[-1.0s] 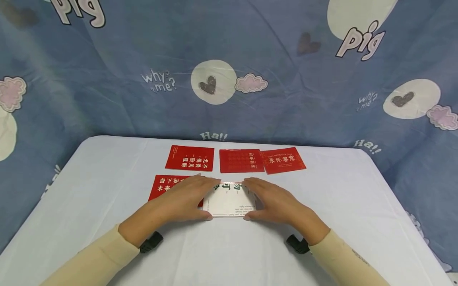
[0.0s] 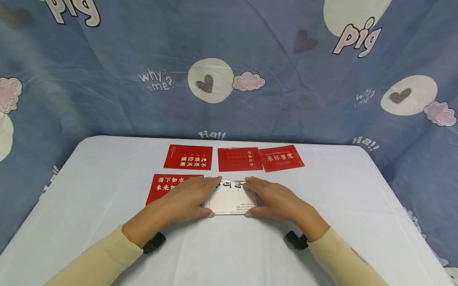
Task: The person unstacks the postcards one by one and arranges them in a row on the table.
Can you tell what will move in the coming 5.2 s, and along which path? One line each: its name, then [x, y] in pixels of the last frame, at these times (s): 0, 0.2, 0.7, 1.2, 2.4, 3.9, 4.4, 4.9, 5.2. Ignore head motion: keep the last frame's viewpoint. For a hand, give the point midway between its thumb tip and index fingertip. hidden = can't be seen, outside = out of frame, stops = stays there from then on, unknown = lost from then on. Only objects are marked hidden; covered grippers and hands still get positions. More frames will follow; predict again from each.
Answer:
white postcard with green calligraphy: [230, 198] [232, 197] [231, 197] [231, 196] [232, 197] [236, 193] [244, 190] [256, 191] [267, 193]
left hand: [210, 197] [210, 197] [210, 197] [209, 197] [213, 200] [219, 193] [227, 191] [240, 192] [248, 195]
right hand: [239, 199] [239, 199] [239, 198] [239, 198] [239, 200] [243, 196] [252, 193] [263, 192] [271, 193]

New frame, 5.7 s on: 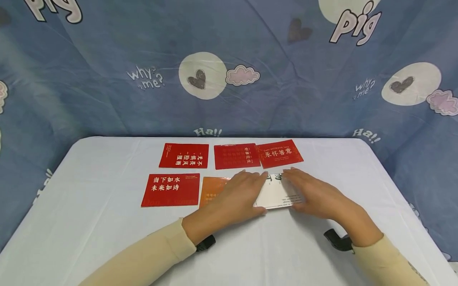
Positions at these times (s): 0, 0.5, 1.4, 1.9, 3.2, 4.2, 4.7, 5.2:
white postcard with green calligraphy: [278, 191] [287, 189] [293, 189] [293, 189] [288, 187] stops
left hand: [258, 192] [269, 189] [278, 190] [278, 192] [223, 181] [214, 194] stops
right hand: [281, 190] [288, 188] [296, 186] [294, 188] [264, 185] [235, 197] stops

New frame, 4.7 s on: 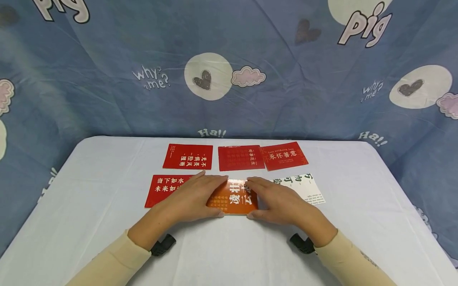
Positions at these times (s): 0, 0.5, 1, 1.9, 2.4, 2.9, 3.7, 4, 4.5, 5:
orange postcard with white characters: [232, 196] [232, 196] [232, 196] [213, 212] [197, 225] [180, 236] [165, 242] stops
left hand: [218, 196] [219, 194] [221, 193] [201, 210] [185, 223] [169, 235] [154, 245] stops
right hand: [240, 199] [241, 198] [244, 196] [225, 214] [210, 225] [194, 237] [179, 244] [177, 245] [179, 246] [180, 242]

